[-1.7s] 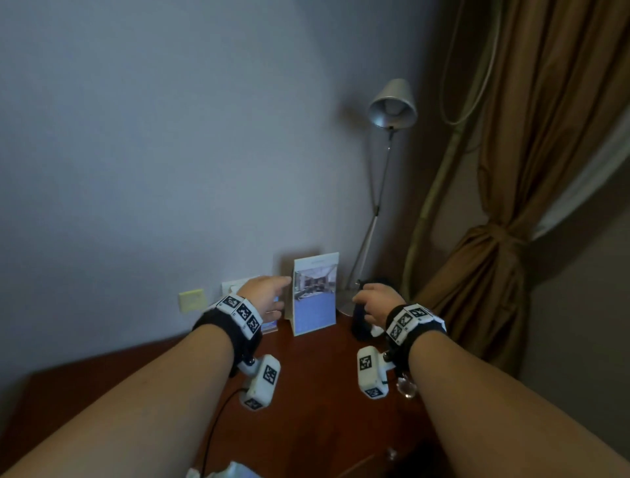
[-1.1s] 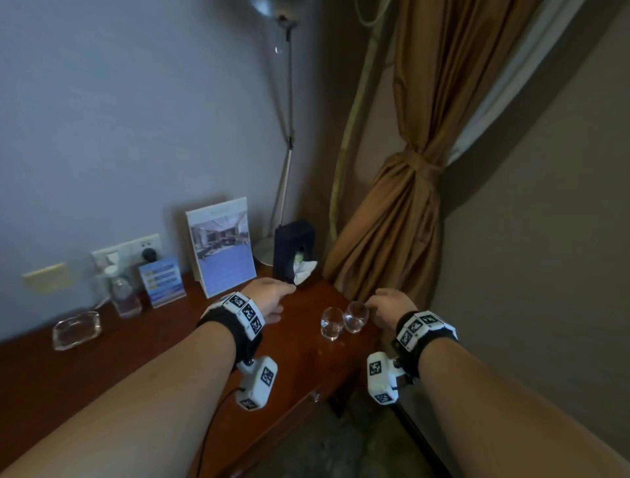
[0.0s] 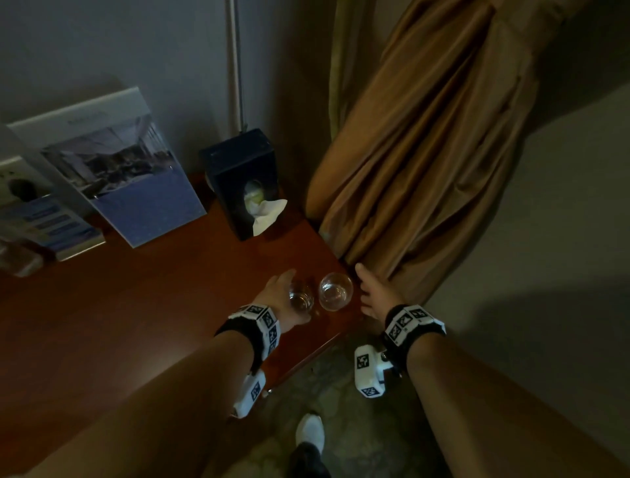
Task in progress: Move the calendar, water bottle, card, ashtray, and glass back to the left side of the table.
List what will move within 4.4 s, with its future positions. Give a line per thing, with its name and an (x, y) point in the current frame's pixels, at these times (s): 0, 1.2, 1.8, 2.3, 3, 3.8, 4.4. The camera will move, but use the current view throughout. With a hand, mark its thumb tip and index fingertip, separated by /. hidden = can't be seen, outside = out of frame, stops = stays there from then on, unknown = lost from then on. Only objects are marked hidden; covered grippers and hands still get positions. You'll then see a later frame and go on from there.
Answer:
clear drinking glass: (300, 297) (267, 294) (41, 335) outside outside outside outside
clear drinking glass: (335, 292) (326, 288) (149, 293) outside outside outside outside
left hand: (309, 320)/(294, 268) (274, 288)/(254, 281) outside outside outside outside outside
right hand: (352, 262)/(358, 274) (315, 301)/(333, 271) (121, 307)/(164, 269) outside outside outside outside

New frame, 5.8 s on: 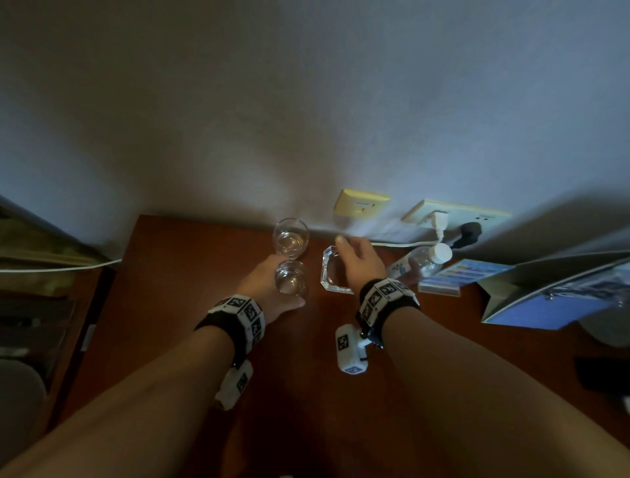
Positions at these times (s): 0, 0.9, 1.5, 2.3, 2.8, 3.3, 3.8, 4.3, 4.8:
dark tissue box: (602, 376) (602, 376) (602, 376) (602, 376) (602, 376) (602, 376) outside outside outside
left hand: (305, 304)/(293, 262) (264, 277)/(212, 238) (292, 262)/(251, 223) outside outside outside outside outside outside
right hand: (338, 236)/(348, 238) (347, 225)/(357, 215) (587, 289)/(546, 252) outside outside outside outside outside outside

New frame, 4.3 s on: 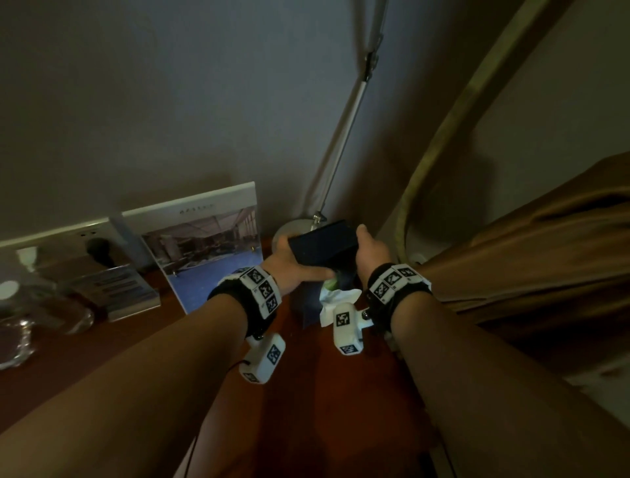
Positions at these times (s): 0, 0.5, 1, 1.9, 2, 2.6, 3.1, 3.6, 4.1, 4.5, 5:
dark tissue box: (324, 268) (311, 256) (222, 262) outside outside outside outside outside outside outside outside
left hand: (336, 274)/(299, 240) (306, 245)/(271, 222) (116, 300)/(85, 281) unknown
right hand: (359, 226)/(347, 247) (395, 199)/(368, 220) (364, 249)/(343, 262) unknown

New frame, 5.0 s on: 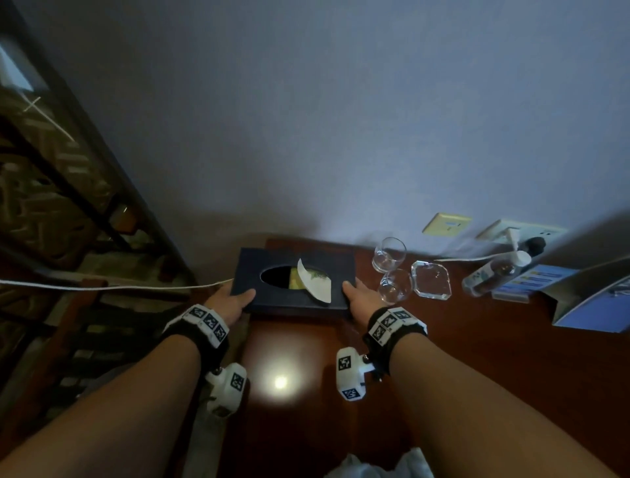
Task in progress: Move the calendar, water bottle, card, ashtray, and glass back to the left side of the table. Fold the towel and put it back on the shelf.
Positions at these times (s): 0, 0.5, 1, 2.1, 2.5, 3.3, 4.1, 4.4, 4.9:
dark tissue box: (294, 282) (309, 272) (312, 259) (315, 257) (314, 259) (314, 259) (314, 259) (314, 259) hidden
light blue towel: (382, 467) (382, 467) (382, 467) (382, 467) (382, 467) (382, 467) outside outside (424, 443)
left hand: (255, 288)/(249, 282) (272, 278)/(265, 269) (276, 265)/(270, 259) (278, 261)/(266, 252) (279, 217)/(248, 228) (360, 388)/(338, 379) outside outside outside/(433, 473)
right hand: (344, 281)/(341, 275) (349, 283)/(353, 274) (352, 269)/(354, 259) (353, 268)/(355, 259) (367, 237)/(375, 238) (435, 405)/(439, 390) outside outside (559, 435)/(557, 444)

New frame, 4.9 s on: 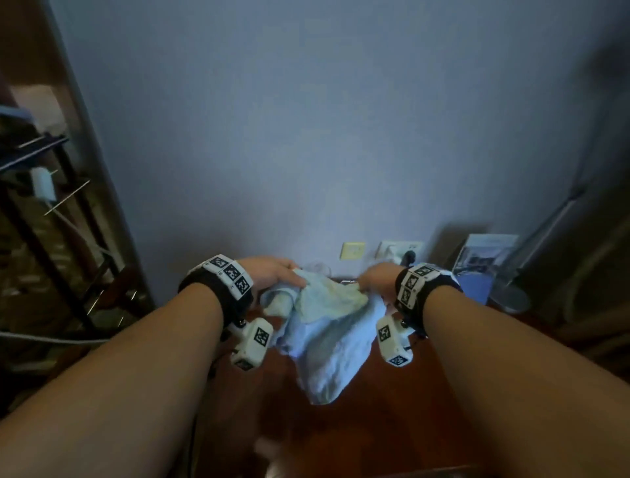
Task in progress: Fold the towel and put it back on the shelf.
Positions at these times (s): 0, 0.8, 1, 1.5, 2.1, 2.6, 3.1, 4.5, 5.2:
light blue towel: (325, 330) (360, 332) (367, 324) (344, 352) (348, 338) (378, 316) (404, 306) (408, 351) (399, 351)
left hand: (304, 292)/(299, 282) (398, 244)/(378, 249) (394, 246)/(370, 244) (384, 244)/(364, 241) (391, 277)/(393, 248) (362, 240)/(368, 243) (363, 229)/(380, 233) (393, 326)/(401, 317) (387, 323)/(399, 300)
right hand: (365, 288)/(368, 294) (383, 289)/(381, 276) (408, 274)/(397, 276) (357, 286)/(371, 293) (365, 280)/(362, 279) (394, 291)/(398, 275) (449, 316)/(444, 313) (421, 319)/(410, 308) (395, 320)/(401, 312)

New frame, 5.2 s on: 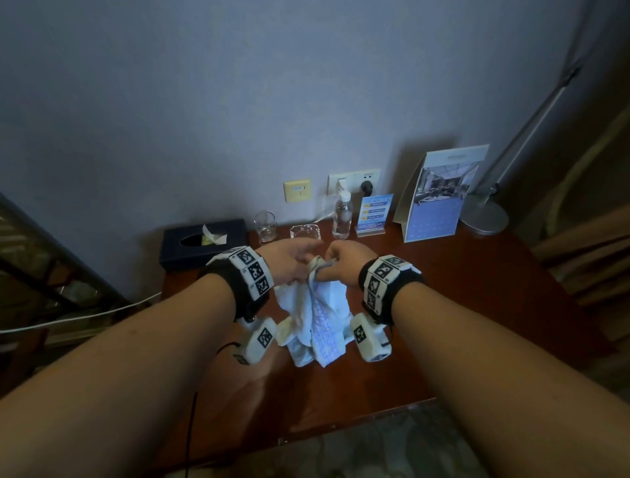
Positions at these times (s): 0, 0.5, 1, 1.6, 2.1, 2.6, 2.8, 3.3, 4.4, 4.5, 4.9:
light blue towel: (316, 313) (316, 316) (323, 301) (327, 319) (322, 279) (320, 252) (325, 244) (333, 346) (366, 256) (366, 283) (352, 350)
left hand: (307, 281)/(325, 250) (305, 288)/(306, 271) (298, 263)/(290, 262) (343, 275)/(326, 274) (306, 208)/(298, 212) (237, 188)/(238, 196) (243, 205)/(247, 203) (260, 363)/(268, 359) (286, 214)/(296, 202) (283, 255)/(299, 246) (278, 336)/(291, 330)
right hand: (315, 277)/(328, 264) (316, 273)/(330, 276) (346, 252)/(336, 240) (325, 259)/(340, 273) (358, 308)/(359, 298) (409, 227)/(415, 225) (421, 218)/(422, 217) (420, 390)/(416, 381) (475, 248)/(470, 243) (470, 290)/(461, 290) (435, 371)/(430, 367)

